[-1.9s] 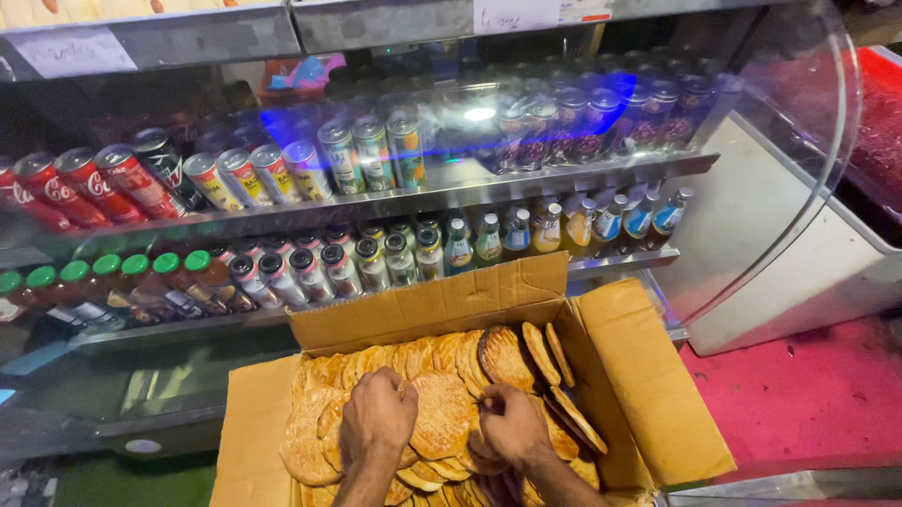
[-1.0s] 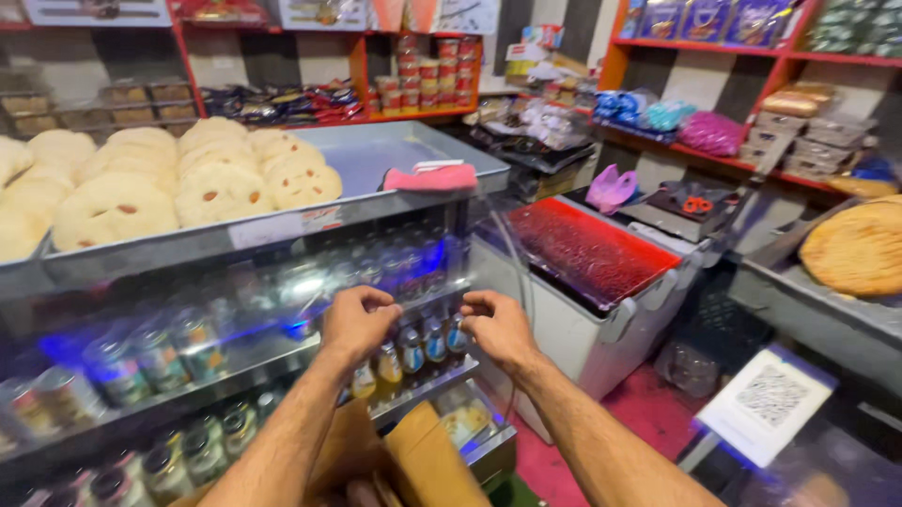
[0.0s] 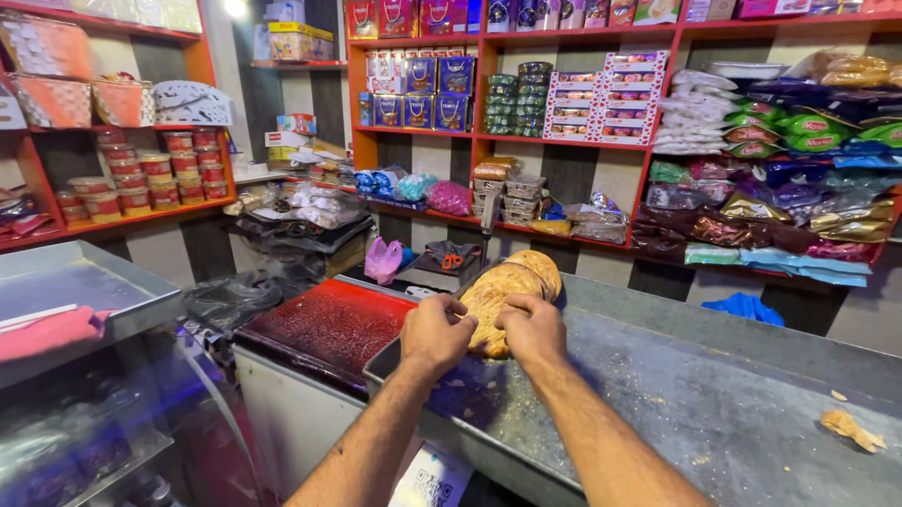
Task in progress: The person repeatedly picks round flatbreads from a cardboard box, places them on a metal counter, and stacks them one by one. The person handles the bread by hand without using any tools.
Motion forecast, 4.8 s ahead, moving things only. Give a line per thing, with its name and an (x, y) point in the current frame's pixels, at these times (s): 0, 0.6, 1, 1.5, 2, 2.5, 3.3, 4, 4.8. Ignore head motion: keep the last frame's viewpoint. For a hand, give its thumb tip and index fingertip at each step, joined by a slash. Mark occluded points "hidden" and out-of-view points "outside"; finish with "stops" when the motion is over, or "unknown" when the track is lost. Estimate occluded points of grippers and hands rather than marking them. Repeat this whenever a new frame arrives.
round sesame flatbread: (488, 323) (488, 316) (495, 313) (508, 301) (518, 308) (513, 311) (470, 293) (134, 408) outside
left hand: (470, 319)/(464, 313) (462, 337)/(457, 329) (474, 338)/(469, 322) (494, 320)/(474, 288) (506, 324)/(491, 298) (499, 327)/(484, 304) (448, 304)/(441, 274) (123, 418)/(110, 373) outside
right hand: (500, 317)/(508, 299) (515, 328)/(521, 299) (523, 322)/(537, 299) (532, 307)/(548, 293) (533, 303)/(546, 292) (519, 309)/(537, 295) (483, 299)/(490, 285) (157, 408)/(193, 373) outside

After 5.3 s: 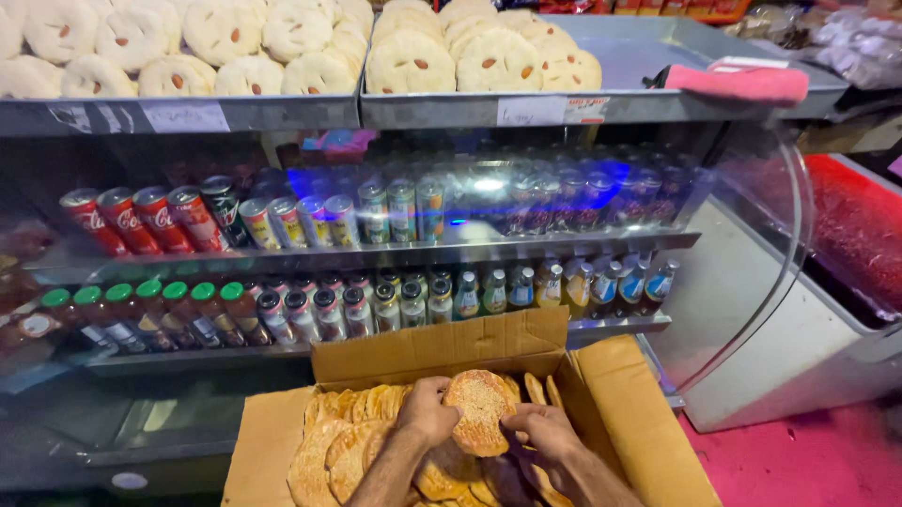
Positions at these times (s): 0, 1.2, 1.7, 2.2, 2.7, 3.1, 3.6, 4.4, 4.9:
round sesame flatbread: (481, 411) (466, 453) (467, 449) (481, 458) hidden hidden hidden hidden hidden
left hand: (457, 411)/(462, 394) (436, 464)/(438, 437) (434, 465)/(436, 442) (484, 410)/(481, 383) (667, 333)/(671, 315) outside outside outside outside
right hand: (503, 423)/(511, 425) (494, 460)/(498, 446) (504, 460)/(504, 443) (555, 415)/(552, 398) (750, 344)/(741, 317) outside outside outside outside

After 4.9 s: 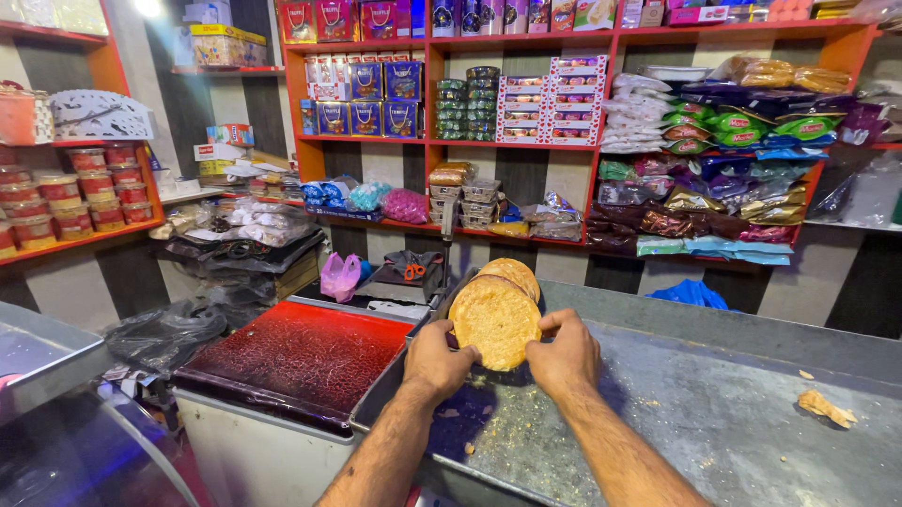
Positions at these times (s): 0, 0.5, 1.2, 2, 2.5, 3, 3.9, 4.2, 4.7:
round golden flatbread: (495, 324) (497, 344) (487, 329) (467, 325) (452, 328) (322, 342) outside hidden outside
left hand: (477, 352)/(456, 329) (461, 334)/(462, 312) (467, 330)/(455, 312) (441, 326)/(432, 307) (436, 347)/(413, 308) (307, 364)/(283, 330) outside unknown
right hand: (531, 348)/(540, 329) (510, 345)/(518, 317) (500, 338)/(513, 314) (480, 334)/(486, 311) (473, 332)/(473, 314) (340, 346)/(357, 333) outside outside outside

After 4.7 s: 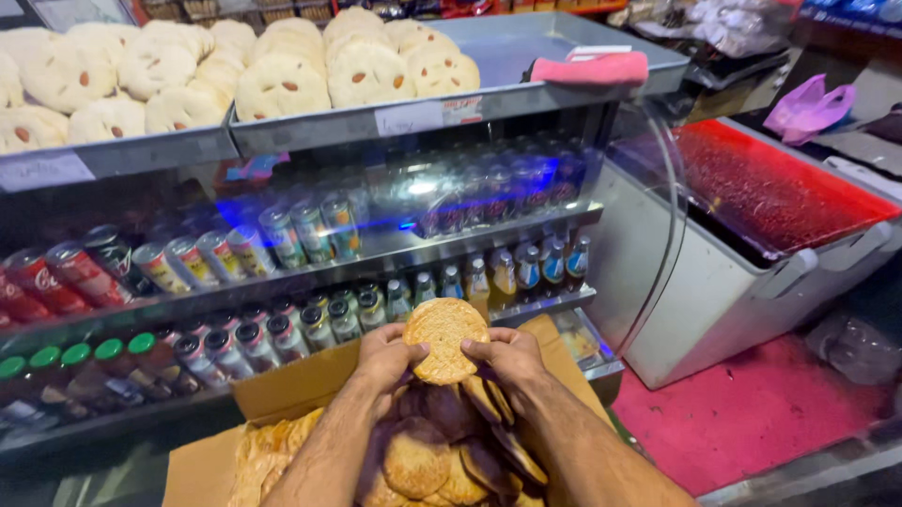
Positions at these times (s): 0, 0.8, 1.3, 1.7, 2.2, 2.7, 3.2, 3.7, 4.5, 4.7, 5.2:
round golden flatbread: (445, 339) (442, 438) (444, 438) stops
left hand: (431, 347)/(418, 330) (412, 444)/(410, 429) (417, 445)/(411, 427) (409, 440)/(407, 440) (437, 403)/(435, 398) (472, 329)/(480, 325) (661, 204)/(659, 196) outside outside outside outside
right hand: (461, 344)/(472, 339) (474, 449)/(474, 433) (467, 459)/(481, 432) (482, 449)/(487, 429) (493, 412)/(497, 401) (533, 321)/(535, 306) (707, 228)/(700, 204) outside outside outside outside

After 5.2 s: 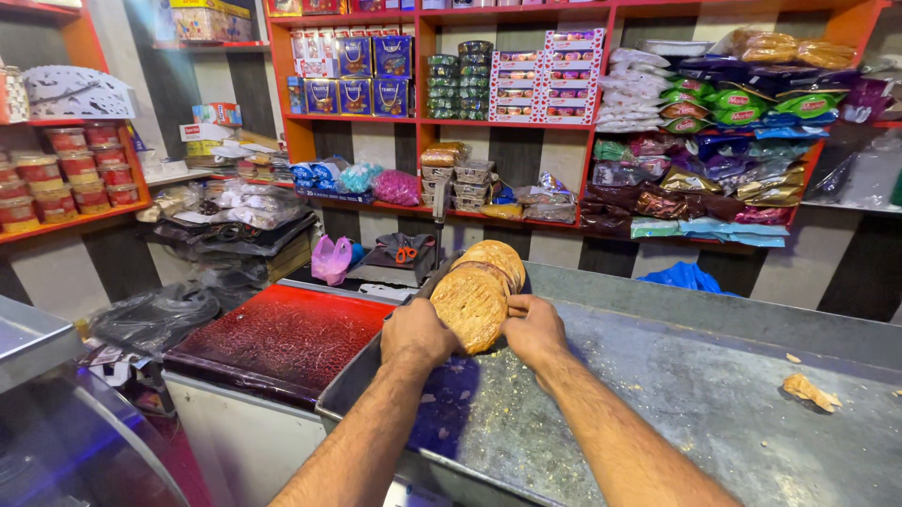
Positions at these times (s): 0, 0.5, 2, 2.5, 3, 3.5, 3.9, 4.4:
round browned sesame flatbread: (468, 308) (480, 291) (487, 295) (458, 291) (399, 284) (170, 323) outside outside
left hand: (448, 335)/(430, 325) (461, 312)/(436, 284) (470, 306)/(455, 284) (445, 296)/(429, 281) (384, 299)/(368, 277) (99, 377)/(78, 342) outside outside
right hand: (501, 329)/(507, 304) (512, 325)/(525, 293) (508, 294)/(521, 282) (480, 292)/(496, 281) (423, 290)/(434, 276) (195, 341)/(223, 319) outside outside

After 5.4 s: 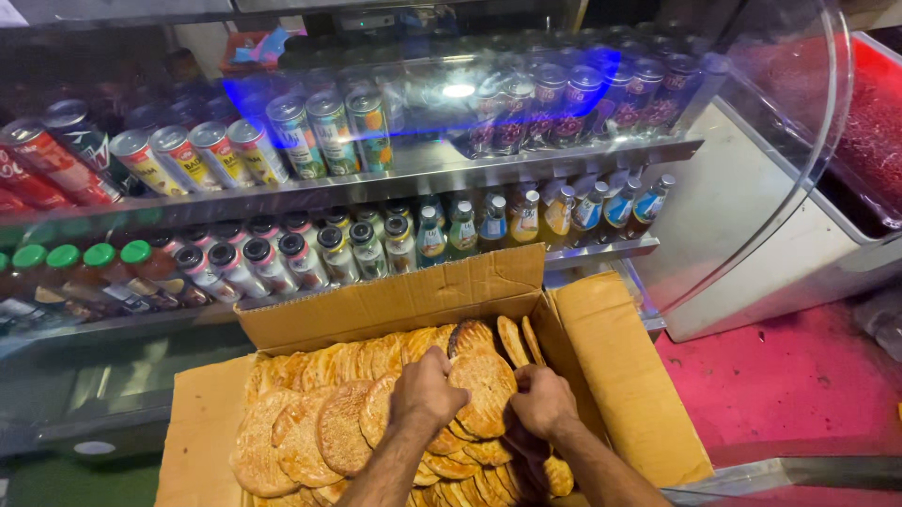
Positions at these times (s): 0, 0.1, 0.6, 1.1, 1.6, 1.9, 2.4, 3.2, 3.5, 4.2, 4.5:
round browned sesame flatbread: (481, 393) (482, 393) (485, 395) (500, 398) (500, 398) (500, 398) hidden hidden hidden hidden hidden
left hand: (465, 398)/(450, 378) (473, 401)/(456, 384) (462, 397)/(435, 350) (465, 378)/(454, 334) (507, 358)/(492, 325) (564, 333)/(550, 300) (715, 275)/(695, 235) outside outside outside outside
right hand: (519, 399)/(514, 379) (518, 398)/(517, 377) (537, 390)/(525, 377) (569, 386)/(540, 368) (593, 362)/(567, 345) (646, 345)/(618, 320) (786, 283)/(751, 254) outside outside outside outside

